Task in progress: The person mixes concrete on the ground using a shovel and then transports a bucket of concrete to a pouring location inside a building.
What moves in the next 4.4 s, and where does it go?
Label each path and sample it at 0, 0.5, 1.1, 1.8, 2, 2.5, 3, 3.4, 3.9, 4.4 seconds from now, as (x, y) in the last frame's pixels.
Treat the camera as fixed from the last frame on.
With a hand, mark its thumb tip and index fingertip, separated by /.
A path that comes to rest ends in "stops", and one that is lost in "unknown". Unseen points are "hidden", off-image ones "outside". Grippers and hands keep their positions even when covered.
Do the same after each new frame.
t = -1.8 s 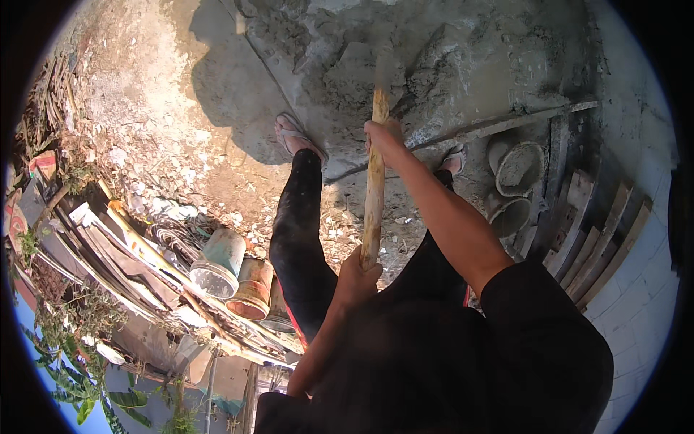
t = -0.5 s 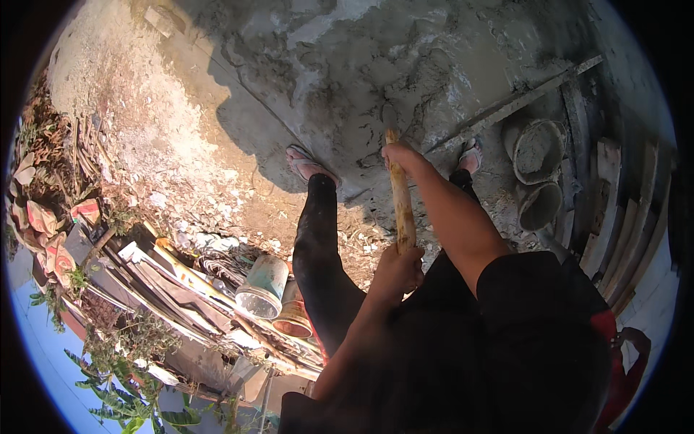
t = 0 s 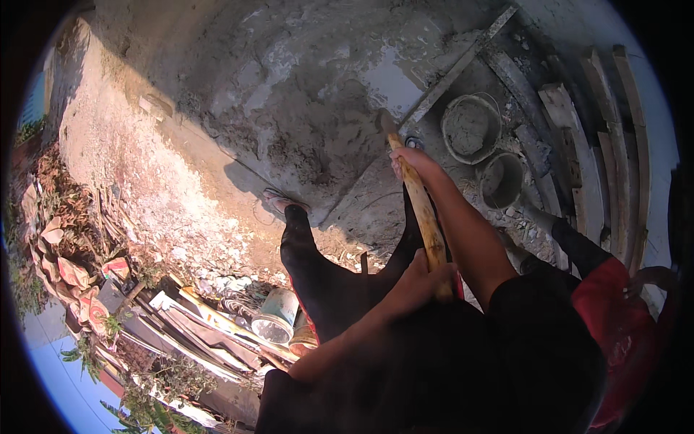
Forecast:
wooden-handled shovel: (410, 179) (509, 221) (522, 180) (340, 185) (342, 184) (452, 195) (500, 224) (519, 216) (333, 164) (317, 178)
left hand: (452, 262)/(444, 259) (457, 286)/(451, 267) (437, 260)/(433, 247) (342, 241)/(341, 245) (345, 236)/(351, 244) (486, 309)/(468, 292) (414, 256)/(410, 244) (410, 246)/(409, 235) (320, 226)/(313, 221) (348, 254)/(324, 257)
right hand: (390, 154)/(397, 158) (514, 193)/(514, 199) (519, 168)/(523, 172) (339, 165)/(342, 168) (337, 165)/(342, 166) (436, 169)/(439, 175) (503, 211)/(502, 214) (521, 203)/(518, 205) (381, 199)/(388, 185) (458, 190)/(460, 190)

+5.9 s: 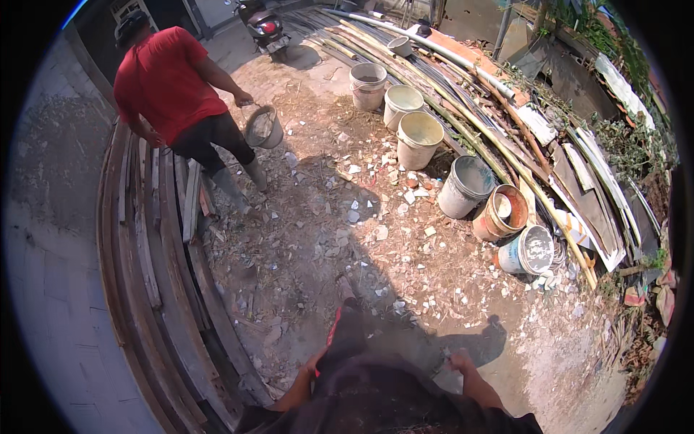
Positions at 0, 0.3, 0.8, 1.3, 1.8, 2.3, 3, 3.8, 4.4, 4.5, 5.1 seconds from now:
left hand: (322, 345)/(333, 350) (310, 308)/(311, 313) (315, 205)/(315, 213) (297, 156)/(300, 163) (285, 121)/(284, 127) (292, 56)/(291, 62) (288, 50)/(289, 54) (287, 38)/(286, 41) (281, 24)/(281, 26) (283, 17)/(283, 19) (305, 9)/(304, 12)
right hand: (445, 358)/(444, 359) (420, 291)/(421, 290) (409, 268)/(412, 271) (389, 82)/(387, 85) (375, 114)/(374, 119) (351, 59)/(353, 62) (337, 30)/(338, 33) (329, 9)/(329, 10) (322, 6)/(322, 8) (321, 7)/(321, 9) outside/(333, 1)

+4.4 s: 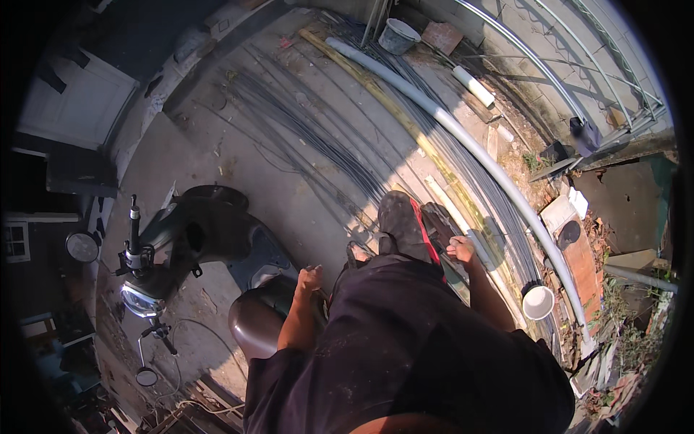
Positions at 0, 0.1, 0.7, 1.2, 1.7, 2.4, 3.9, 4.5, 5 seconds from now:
white plastic bucket: (399, 34) (399, 34) (399, 34) (399, 34) (414, 31) (402, 38) (435, 39) (410, 63) (400, 87)
gray plastic bucket: (396, 42) (396, 42) (396, 42) (396, 42) (396, 42) hidden (389, 59) (377, 19) (412, 27)
left hand: (320, 266)/(322, 269) (311, 238)/(313, 240) (355, 155)/(351, 162) (354, 84)/(344, 78) (346, 70)/(342, 64) (341, 70)/(337, 67) (368, 70)/(363, 77) (351, 42)/(348, 47) (384, 52)/(376, 61)
right hand: (451, 239)/(449, 241) (445, 230)/(442, 233) (429, 98)/(428, 102) (411, 54)/(414, 57) (412, 39)/(414, 37) (388, 44)/(388, 44) (450, 36)/(451, 37) (401, 72)/(400, 69) (386, 93)/(387, 90)

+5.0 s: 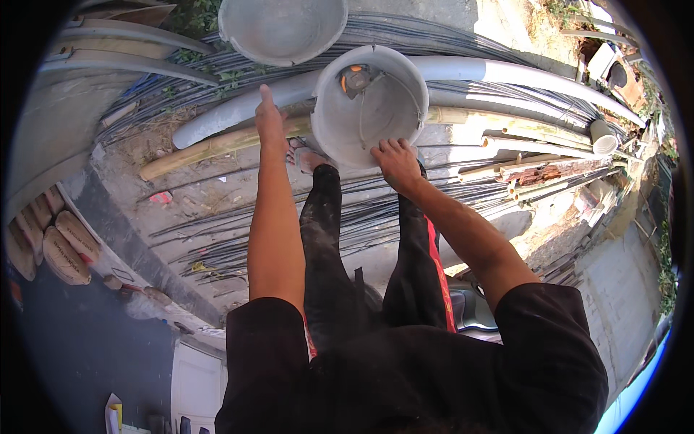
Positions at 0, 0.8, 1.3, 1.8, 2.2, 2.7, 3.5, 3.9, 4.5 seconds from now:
white plastic bucket: (370, 106) (375, 117) (319, 172) (240, 242) (247, 372) hidden (614, 349) (554, 344) (552, 315)
orange and black tape measure: (355, 79) (341, 122) (492, 147) hidden hidden hidden hidden hidden hidden
wire bucket handle with green grip: (374, 109) (375, 102) (413, 104) outside hidden hidden (521, 335) (541, 379) (511, 370)
left hand: (271, 92)/(272, 103) (344, 139)/(340, 139) (294, 196)/(296, 190) (253, 238)/(258, 229) (262, 249)/(267, 218) (423, 260)/(408, 167) (594, 263)/(588, 212) (530, 252)/(523, 214) (544, 238)/(546, 212)
right hand: (384, 163)/(376, 152) (349, 118)/(367, 105) (530, 52)/(450, 47) outside unknown

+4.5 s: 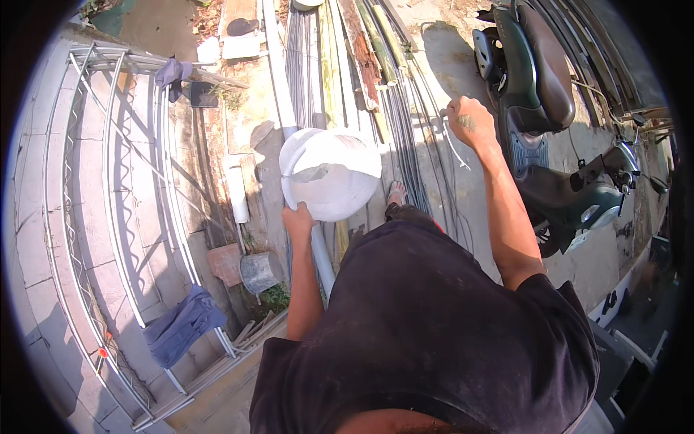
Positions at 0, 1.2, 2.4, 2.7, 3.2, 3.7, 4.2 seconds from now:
white plastic bucket: (331, 174) (425, 72) outside outside outside outside outside
left hand: (301, 205)/(296, 200) (379, 87)/(386, 100) (423, 38)/(421, 52) outside outside outside outside
right hand: (442, 112)/(443, 113) (436, 116)/(442, 106) outside outside outside outside outside

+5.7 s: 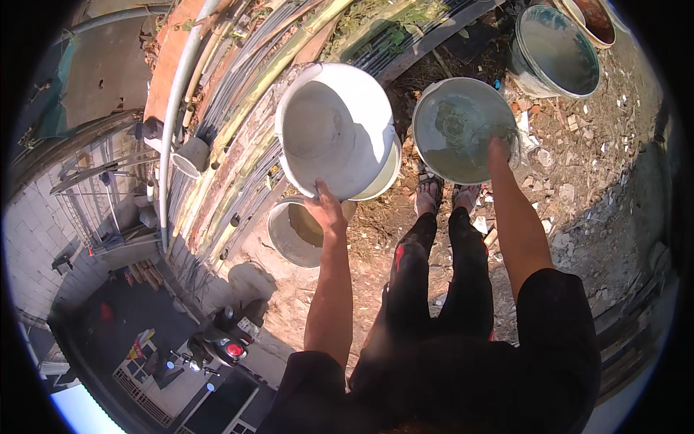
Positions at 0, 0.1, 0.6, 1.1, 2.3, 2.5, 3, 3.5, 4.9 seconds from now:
white plastic bucket: (334, 130) (341, 128) (320, 100) (337, 105) (632, 332) (600, 371) hidden hidden hidden
left hand: (319, 178)/(315, 176) (321, 173)/(317, 171) (321, 143)/(318, 140) (329, 145)/(328, 147) (514, 197)/(502, 181) (636, 264)/(625, 244) unknown
right hand: (487, 129)/(482, 127) (460, 125)/(452, 123) (468, 122)/(458, 116) (463, 129)/(455, 126) (611, 372)/(614, 360) (599, 374)/(596, 375) unknown

